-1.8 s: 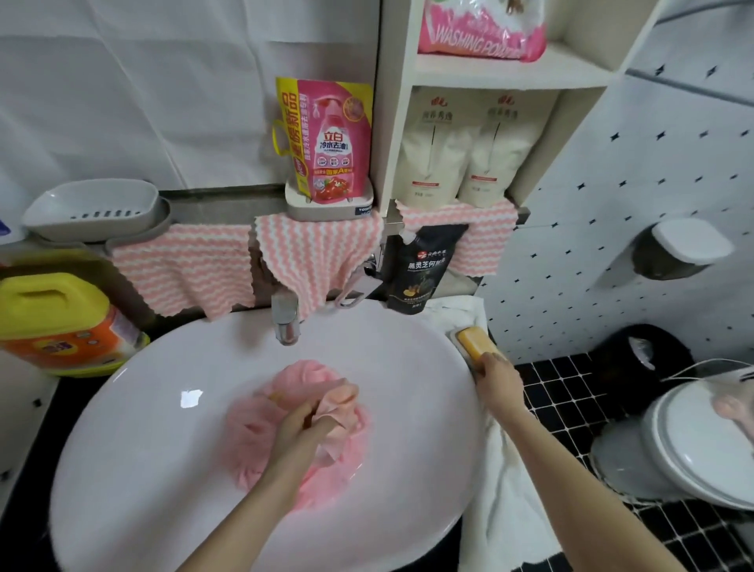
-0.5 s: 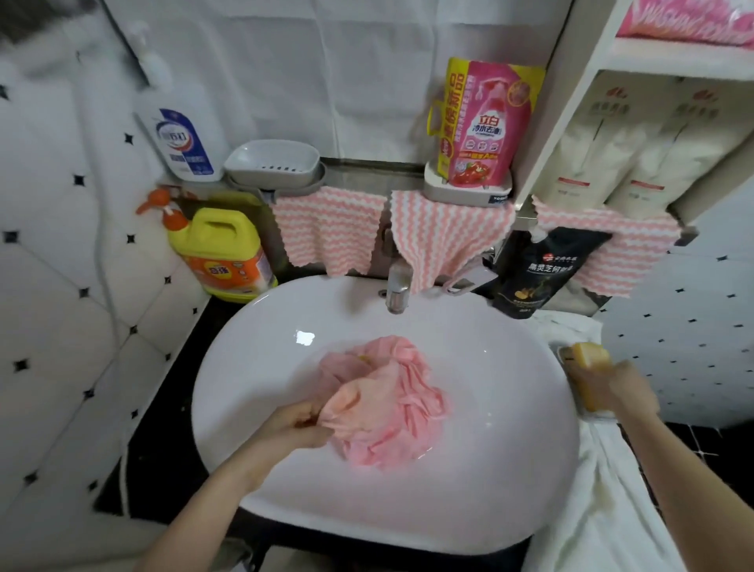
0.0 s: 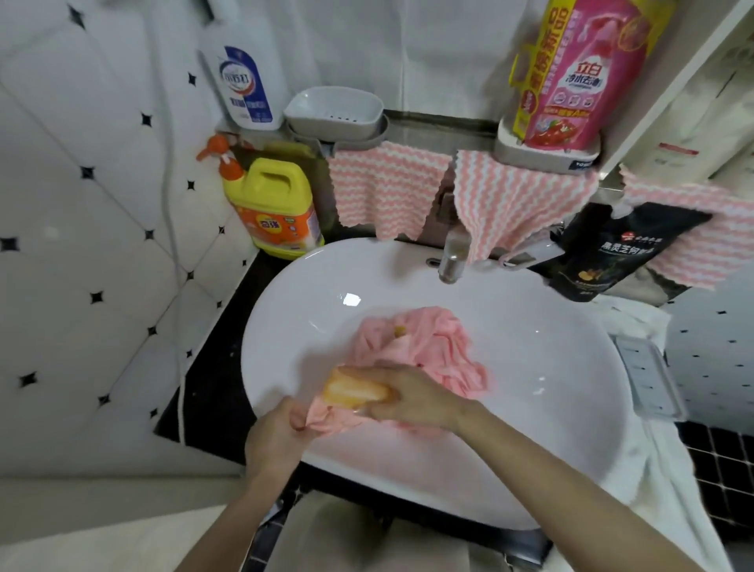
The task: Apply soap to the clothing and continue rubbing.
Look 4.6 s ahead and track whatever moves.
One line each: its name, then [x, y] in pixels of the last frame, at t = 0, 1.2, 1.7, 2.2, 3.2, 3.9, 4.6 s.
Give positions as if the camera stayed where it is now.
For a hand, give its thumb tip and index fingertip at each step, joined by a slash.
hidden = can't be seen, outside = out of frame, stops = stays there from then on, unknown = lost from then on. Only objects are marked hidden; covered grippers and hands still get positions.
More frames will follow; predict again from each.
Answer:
pink garment: [412, 357] [398, 369] [397, 370] [396, 348] [401, 363] [394, 362] [395, 359]
yellow soap bar: [356, 389] [485, 361] [491, 381] [338, 409] [334, 358] [356, 394] [342, 385]
left hand: [322, 429]/[304, 427] [317, 426]/[300, 429] [309, 437]/[295, 437] [296, 439]/[283, 436] [302, 445]/[280, 445] [295, 433]/[277, 437] [300, 443]/[281, 448]
right hand: [359, 414]/[340, 371] [488, 365]/[493, 356] [492, 393]/[486, 370] [348, 407]/[331, 396] [338, 375]/[336, 352] [356, 402]/[360, 376] [343, 382]/[352, 372]

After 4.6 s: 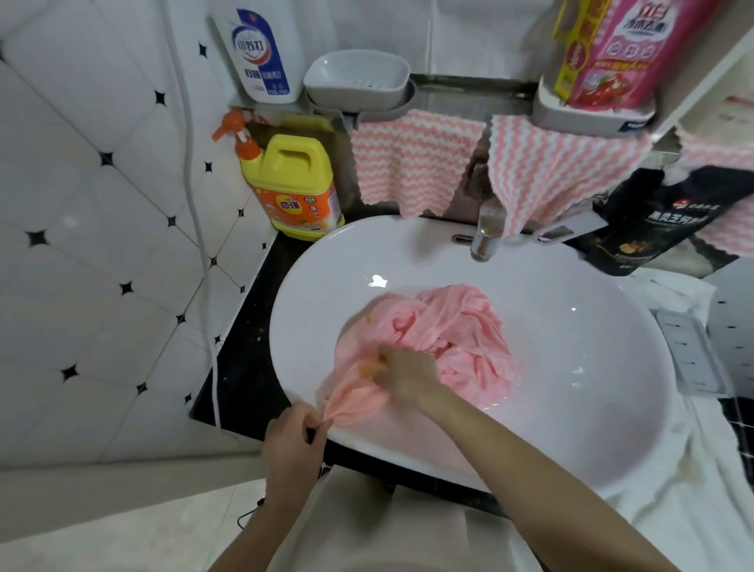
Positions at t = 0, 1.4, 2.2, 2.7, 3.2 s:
pink garment: [424, 342] [459, 353] [448, 350] [453, 371] [457, 352]
yellow soap bar: [372, 369] [701, 355] stops
left hand: [333, 427]/[316, 433] [391, 343]/[399, 333] [429, 320]/[412, 335] [446, 257]/[462, 294] [459, 291]/[465, 320]
right hand: [372, 366]/[379, 355] [589, 317]/[596, 288] [467, 249]/[459, 254] [455, 246]/[452, 281] [462, 292]/[448, 301]

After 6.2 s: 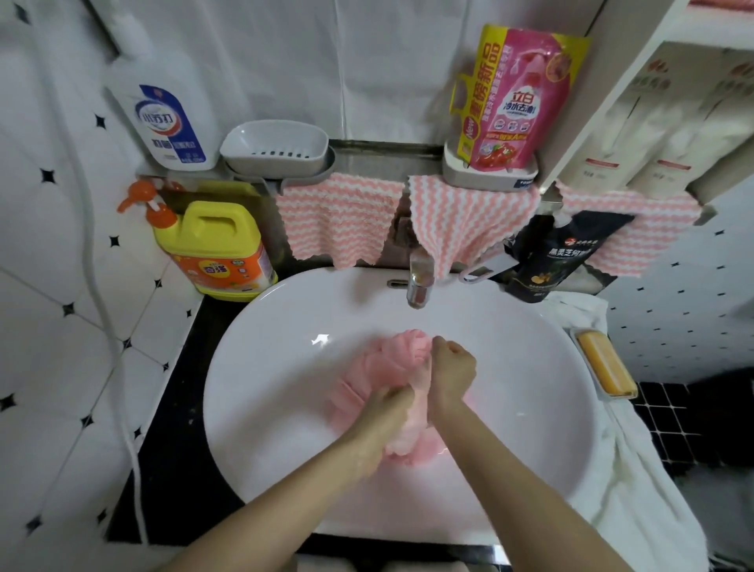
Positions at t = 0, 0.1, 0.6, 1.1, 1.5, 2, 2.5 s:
pink garment: [395, 383] [393, 397] [386, 397] [390, 394] [429, 393] [429, 389] [427, 387]
left hand: [412, 374]/[411, 387] [391, 365]/[401, 380] [367, 316]/[354, 351] [369, 353]/[369, 354] [394, 336]/[398, 359] [387, 363]/[399, 373] [385, 350]/[386, 374]
right hand: [430, 345]/[426, 360] [411, 351]/[412, 371] [392, 396]/[406, 411] [421, 326]/[415, 332] [370, 346]/[367, 385] [374, 351]/[372, 385] [365, 359]/[357, 394]

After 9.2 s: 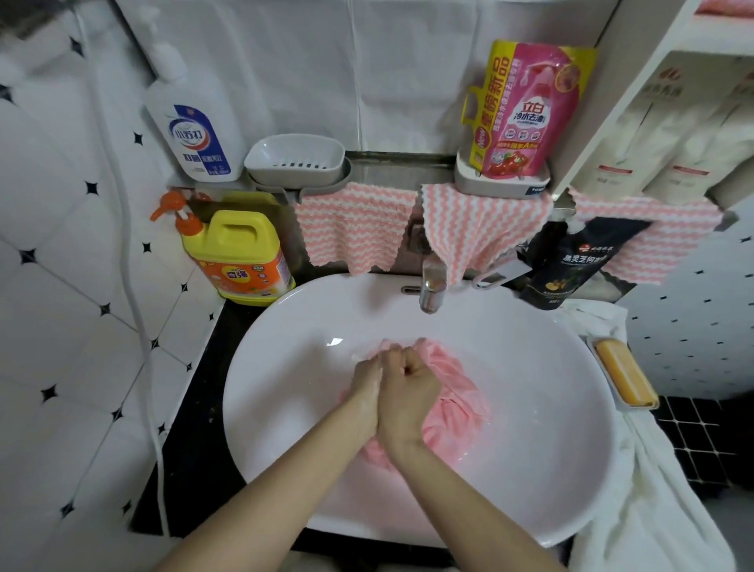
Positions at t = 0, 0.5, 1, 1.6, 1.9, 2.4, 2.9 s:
pink garment: [438, 407] [421, 404] [416, 402] [408, 401] [415, 404] [436, 403] [418, 385]
left hand: [393, 348]/[398, 358] [397, 410]/[393, 398] [361, 385]/[370, 361] [382, 373]/[371, 364] [386, 377]/[378, 359] [452, 407]/[438, 388] [366, 318]/[363, 322]
right hand: [398, 352]/[397, 377] [462, 328]/[477, 363] [472, 396]/[473, 388] [480, 426]/[448, 409] [509, 396]/[495, 389] [501, 367]/[527, 375] [485, 338]/[493, 323]

